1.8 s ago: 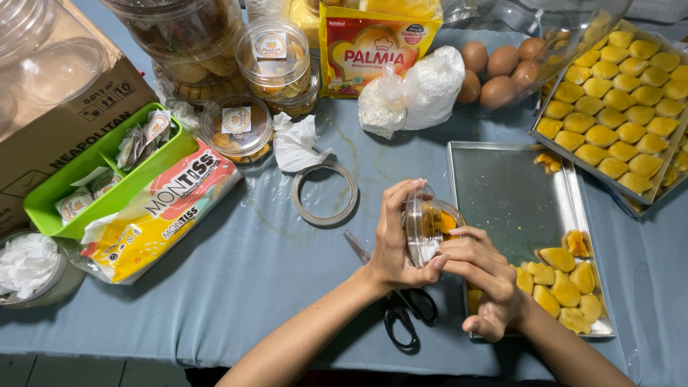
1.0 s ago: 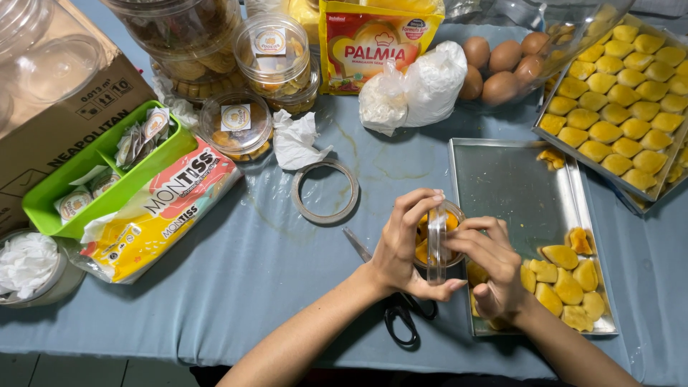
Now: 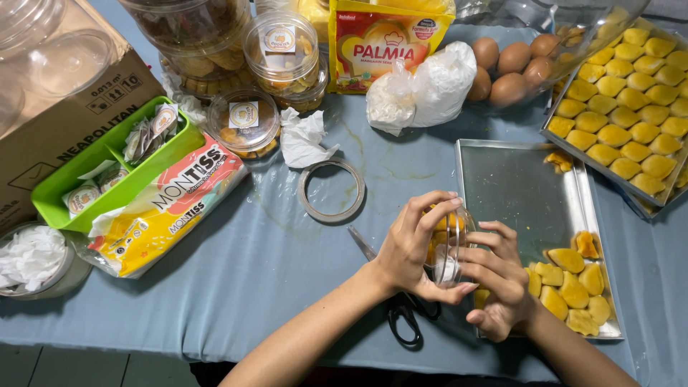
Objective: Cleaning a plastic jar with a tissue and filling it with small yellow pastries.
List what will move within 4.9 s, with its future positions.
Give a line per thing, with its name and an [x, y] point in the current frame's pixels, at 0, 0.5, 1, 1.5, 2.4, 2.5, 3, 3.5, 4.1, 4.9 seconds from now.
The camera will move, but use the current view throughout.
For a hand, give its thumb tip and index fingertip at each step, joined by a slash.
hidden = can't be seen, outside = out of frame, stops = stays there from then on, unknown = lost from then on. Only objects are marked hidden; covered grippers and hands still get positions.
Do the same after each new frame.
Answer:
clear round plastic lid: [451, 245] [451, 242] [461, 244] [454, 232] [455, 238] [458, 238] [468, 253] [470, 230] [462, 229] [447, 229]
crumpled white tissue: [446, 263] [453, 230] [468, 208] [459, 226] [456, 217] [454, 220] [472, 217] [460, 255] [450, 253] [486, 201]
left hand: [473, 284]/[455, 205] [482, 281]/[441, 204] [484, 296]/[459, 212] [479, 280]/[449, 214] [484, 274]/[450, 236] [482, 277]/[454, 238] [496, 305]/[483, 246] [492, 267]/[454, 230] [482, 279]/[433, 206] [480, 259]/[446, 225]
right hand: [474, 319]/[454, 271] [494, 292]/[456, 260] [499, 300]/[458, 230] [487, 314]/[457, 253] [510, 275]/[458, 242] [512, 274]/[466, 268] [537, 288]/[460, 229] [482, 259]/[473, 264] [507, 311]/[464, 259] [479, 245]/[477, 237]

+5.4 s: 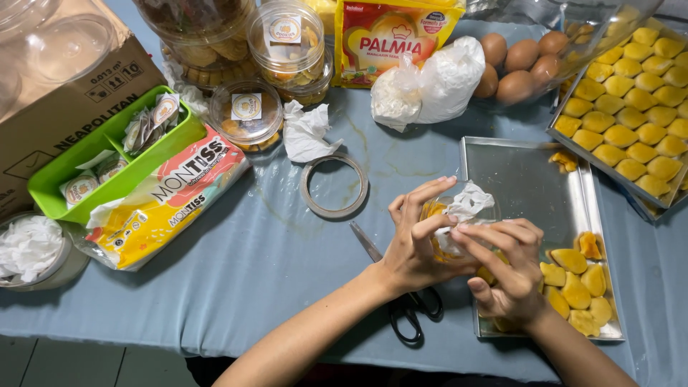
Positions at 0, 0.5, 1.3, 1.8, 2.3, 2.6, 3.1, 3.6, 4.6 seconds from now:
clear round plastic lid: [456, 224] [460, 222] [457, 222] [449, 209] [442, 199] [455, 209] [466, 222] [452, 227] [454, 230]
crumpled white tissue: [466, 206] [469, 207] [461, 210] [464, 210] [466, 208] [450, 221] [494, 165] [436, 171] [436, 171]
left hand: [485, 255]/[450, 222] [482, 251]/[447, 220] [475, 257]/[457, 232] [470, 248]/[436, 220] [468, 236]/[425, 211] [460, 243]/[437, 232] [482, 273]/[454, 204] [463, 278]/[459, 203] [450, 272]/[458, 204]
right hand: [474, 287]/[457, 234] [469, 287]/[451, 222] [444, 309]/[440, 232] [453, 307]/[448, 227] [474, 286]/[463, 216] [450, 309]/[435, 240] [515, 239]/[492, 172] [471, 229]/[471, 185] [435, 278]/[462, 196]

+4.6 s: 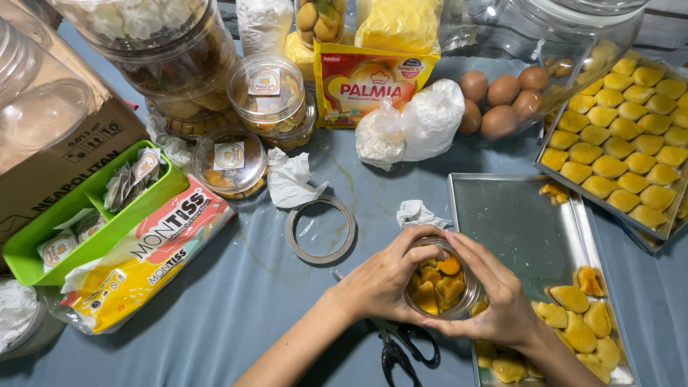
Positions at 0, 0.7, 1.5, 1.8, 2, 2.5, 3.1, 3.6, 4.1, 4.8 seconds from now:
clear round plastic lid: [443, 276] [436, 279] [440, 274] [435, 269] [430, 272] [426, 269] [421, 277] [421, 273] [428, 271] [423, 263]
small clear jar of yellow pastries: [440, 282] [434, 282] [438, 278] [432, 275] [427, 279] [425, 278] [418, 286] [418, 281] [425, 277] [421, 271]
left hand: [441, 325]/[444, 252] [422, 322]/[426, 235] [437, 310]/[425, 231] [436, 350]/[423, 231] [418, 322]/[410, 220] [387, 267]/[413, 210] [391, 257]/[429, 227] [385, 258]/[414, 222] [384, 255]/[400, 215] [417, 252]/[417, 214]
right hand: [428, 326]/[451, 239] [428, 329]/[445, 240] [413, 311]/[457, 238] [415, 307]/[455, 234] [420, 318]/[441, 233] [419, 310]/[441, 229] [415, 323]/[425, 245] [412, 314]/[426, 245] [424, 314]/[431, 245] [410, 310]/[423, 239]

